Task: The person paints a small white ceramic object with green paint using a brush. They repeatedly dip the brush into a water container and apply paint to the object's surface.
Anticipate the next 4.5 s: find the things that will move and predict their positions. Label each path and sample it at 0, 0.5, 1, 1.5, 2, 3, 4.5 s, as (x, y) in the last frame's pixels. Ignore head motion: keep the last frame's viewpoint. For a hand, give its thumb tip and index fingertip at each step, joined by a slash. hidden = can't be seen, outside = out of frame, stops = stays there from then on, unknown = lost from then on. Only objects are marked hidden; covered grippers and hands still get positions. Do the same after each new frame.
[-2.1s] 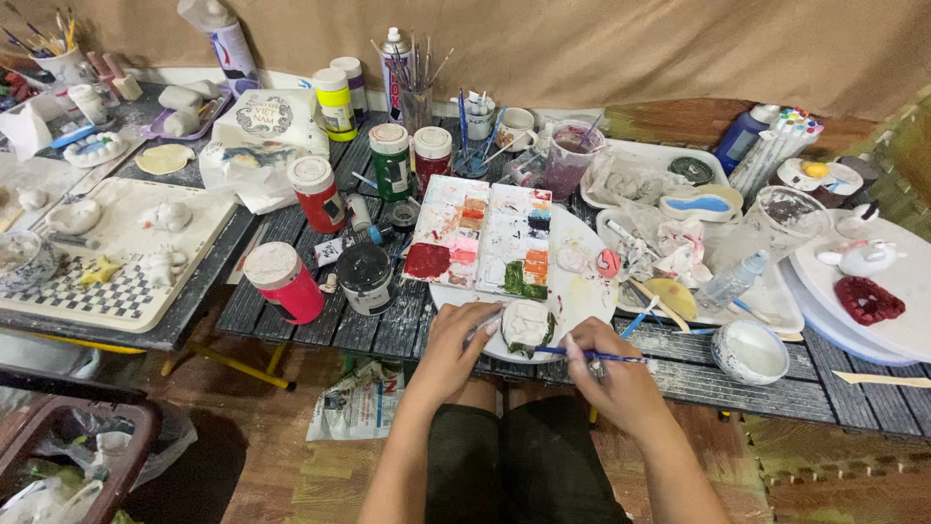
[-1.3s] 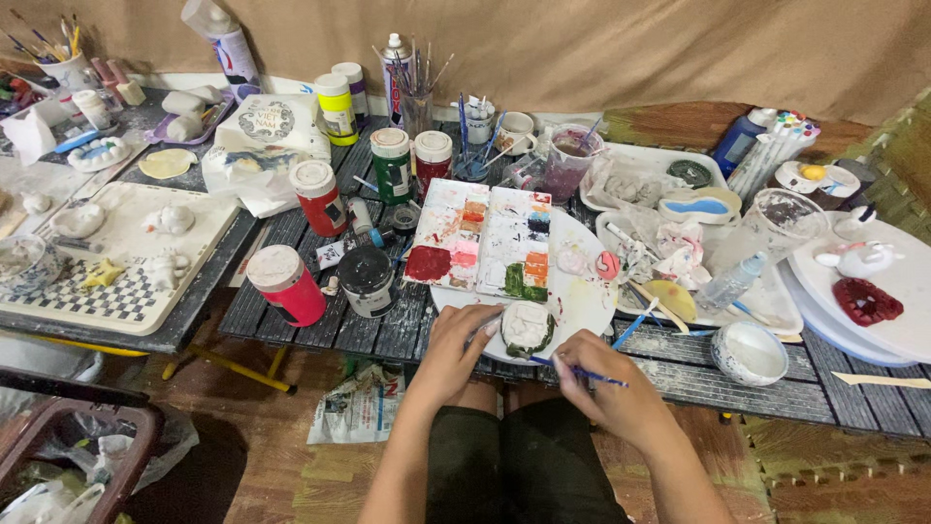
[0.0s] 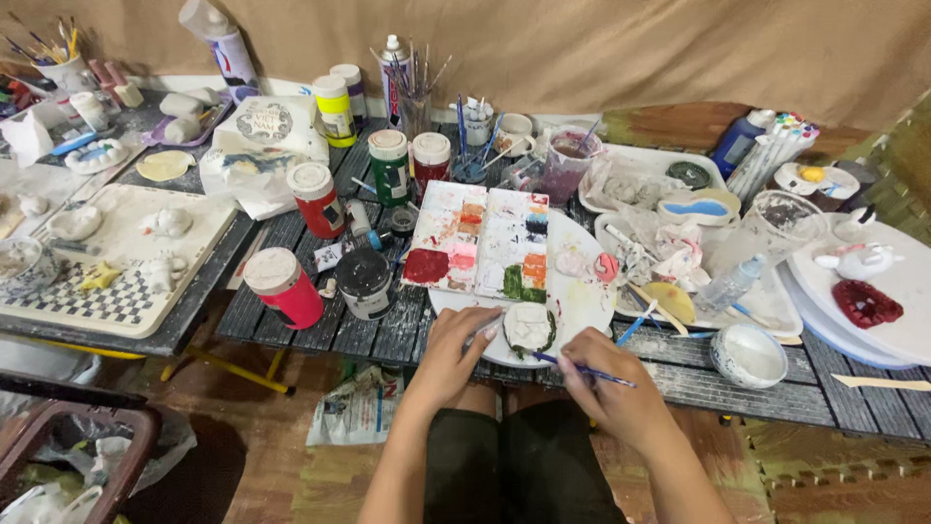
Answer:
blue paintbrush with green tip: (583, 370) (580, 364) (587, 362) (576, 356) (576, 349) (654, 320) (628, 319)
left hand: (486, 337)/(497, 312) (489, 337)/(497, 312) (491, 336)/(498, 311) (491, 336)/(497, 311) (489, 336)/(498, 312) (488, 327)/(497, 304) (490, 315)/(499, 294)
right hand: (562, 364)/(571, 364) (560, 364)/(576, 365) (569, 363)/(582, 362) (552, 359)/(571, 354) (559, 353)/(576, 349) (660, 308)/(648, 318) (631, 308)/(622, 313)

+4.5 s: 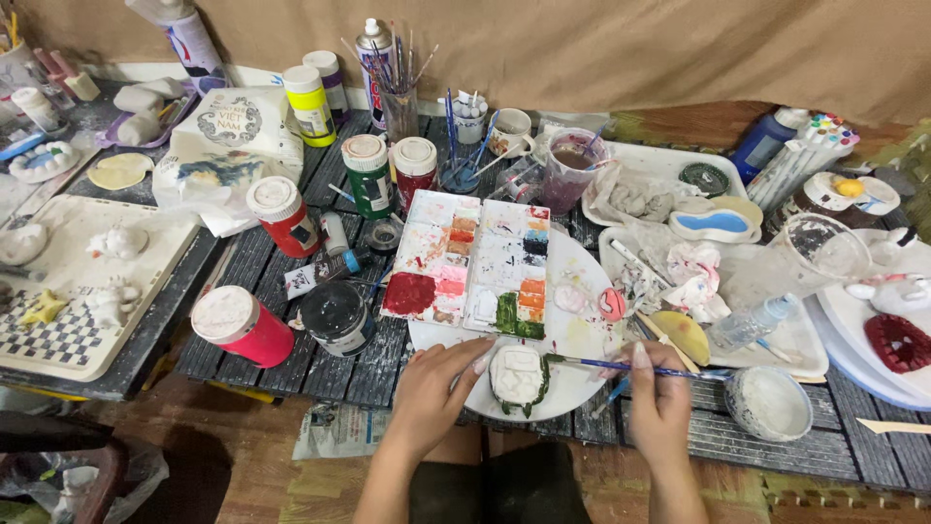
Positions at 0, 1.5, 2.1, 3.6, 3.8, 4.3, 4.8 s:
blue paintbrush with green tip: (634, 368) (638, 411) (646, 392) (654, 378) (641, 383) stops
right hand: (638, 357)/(628, 360) (635, 399)/(629, 408) (647, 381)/(639, 385) (649, 374)/(653, 378) (633, 378)/(637, 383) (621, 382)/(626, 375) (618, 380)/(623, 372)

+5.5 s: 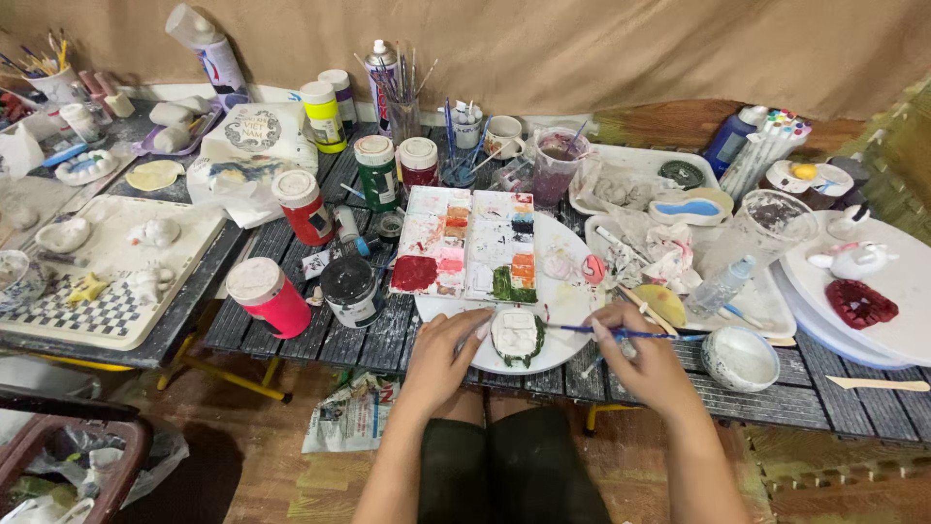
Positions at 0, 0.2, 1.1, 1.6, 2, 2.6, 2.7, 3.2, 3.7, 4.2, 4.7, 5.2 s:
blue paintbrush with green tip: (621, 333) (620, 333) (628, 336) (625, 385) (623, 381) (573, 361) (561, 351) (520, 317) (590, 259) (563, 276) (504, 311) (522, 307)
right hand: (601, 333)/(601, 326) (610, 334)/(608, 328) (620, 334)/(620, 338) (609, 375)/(612, 374) (617, 370)/(621, 378) (571, 360)/(573, 361) (545, 344)/(545, 344) (503, 322)/(516, 317) (579, 255)/(587, 263) (551, 280)/(562, 280) (492, 315)/(511, 312) (510, 316)/(523, 312)

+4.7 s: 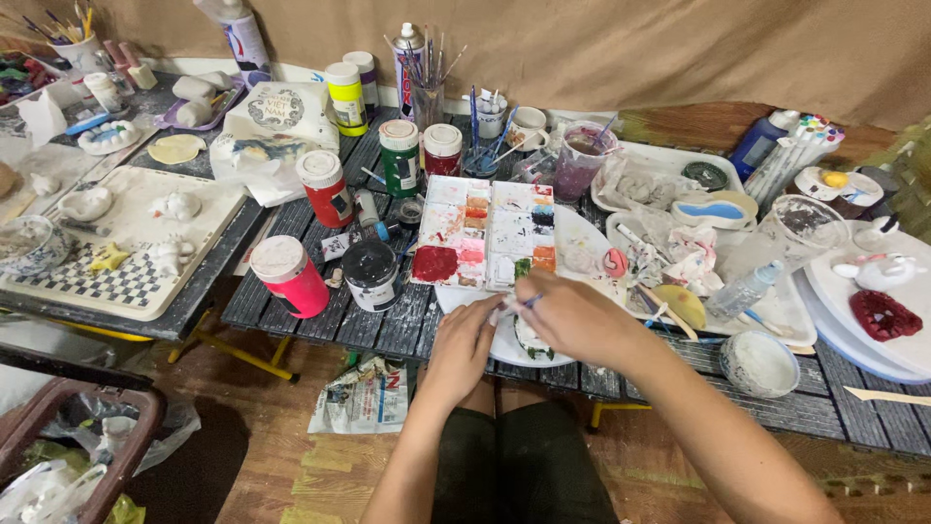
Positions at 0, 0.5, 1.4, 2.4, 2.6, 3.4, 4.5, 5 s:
blue paintbrush with green tip: (527, 303) (547, 300) (597, 424) (605, 449) (594, 438) (597, 430) (621, 441) (620, 437)
small white ceramic piece with green edge: (532, 339) (542, 340) (545, 336) stops
left hand: (492, 322)/(499, 295) (490, 325)/(501, 298) (512, 327)/(505, 303) stops
right hand: (514, 306)/(533, 304) (535, 307)/(548, 305) (576, 401)/(590, 410) (586, 419)/(594, 433) (574, 413)/(584, 420) (581, 409)/(589, 417) (603, 417)/(603, 426) (606, 427)/(616, 424)

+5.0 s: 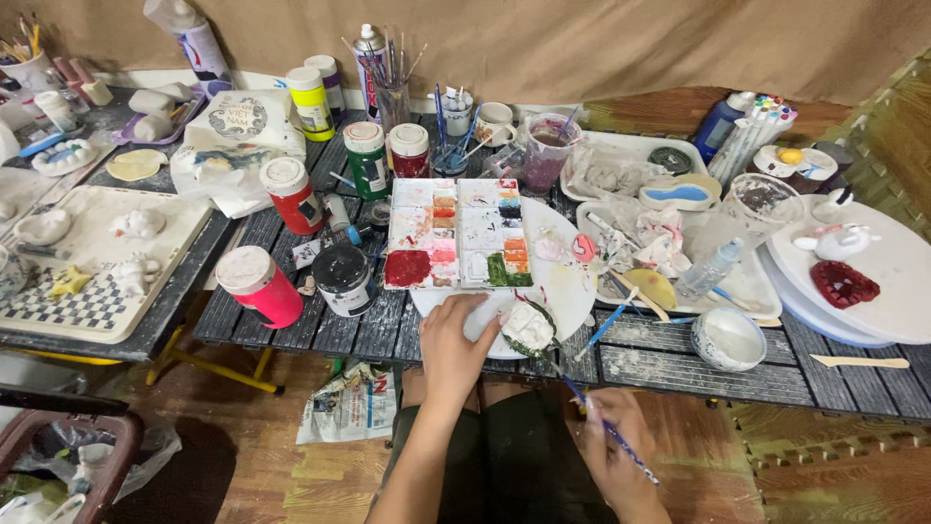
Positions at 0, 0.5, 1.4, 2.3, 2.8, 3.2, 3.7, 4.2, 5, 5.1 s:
blue paintbrush with green tip: (604, 422) (614, 423) (640, 420) (625, 351) (634, 327) (580, 313) (564, 306) (557, 302) stops
small white ceramic piece with green edge: (528, 327) (526, 330) (526, 330) (512, 323) (512, 319) (511, 317) (510, 310) stops
left hand: (497, 320)/(484, 303) (496, 320)/(483, 300) (535, 385)/(507, 304) (510, 363)/(488, 291) (511, 358)/(487, 289) (512, 358)/(482, 284) (516, 350)/(481, 280) (517, 346)/(488, 285) (501, 352)/(478, 277) (499, 353)/(477, 278)
right hand: (589, 414)/(599, 410) (599, 411)/(611, 415) (626, 406)/(637, 410) (626, 350)/(632, 355) (633, 331)/(641, 333) (587, 331)/(589, 326) (574, 347)/(586, 321) (588, 341)/(593, 328) (627, 335)/(628, 311) (642, 320)/(658, 303)

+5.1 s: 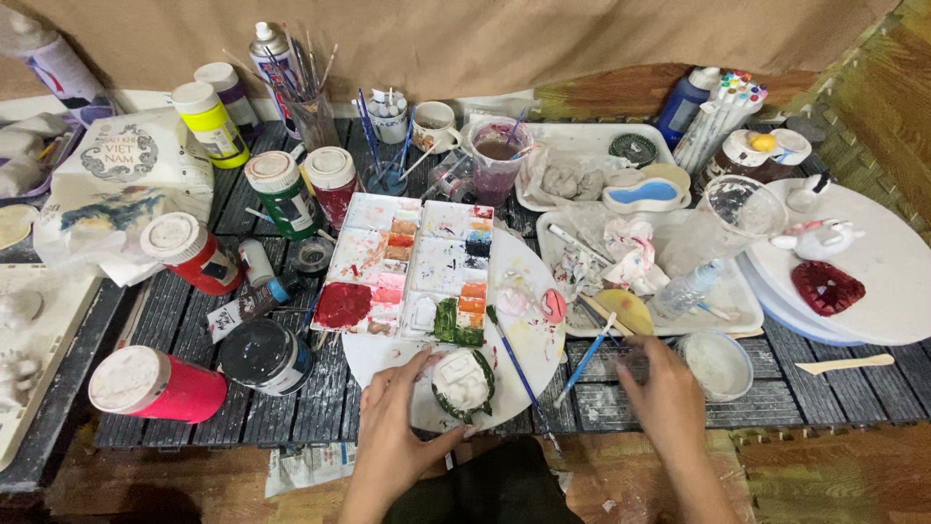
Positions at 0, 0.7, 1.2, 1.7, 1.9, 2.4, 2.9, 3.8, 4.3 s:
thin purple paintbrush: (599, 320) (636, 302) (612, 258) (642, 201) (659, 162) (500, 121) (506, 109) (592, 241) (671, 275)
left hand: (460, 435)/(424, 350) (460, 434)/(423, 350) (463, 433)/(423, 349) (461, 438)/(423, 347) (462, 438)/(423, 353) (465, 438)/(428, 355) (465, 439)/(425, 354) (464, 434)/(424, 353) (518, 366)/(501, 313)
right hand: (618, 362)/(633, 341) (677, 318)/(676, 305) (606, 263)/(614, 256) (659, 180)/(662, 185) (642, 154)/(656, 155) (504, 133)/(506, 122) (504, 102)/(513, 95) (600, 226)/(609, 223) (685, 266)/(699, 270)

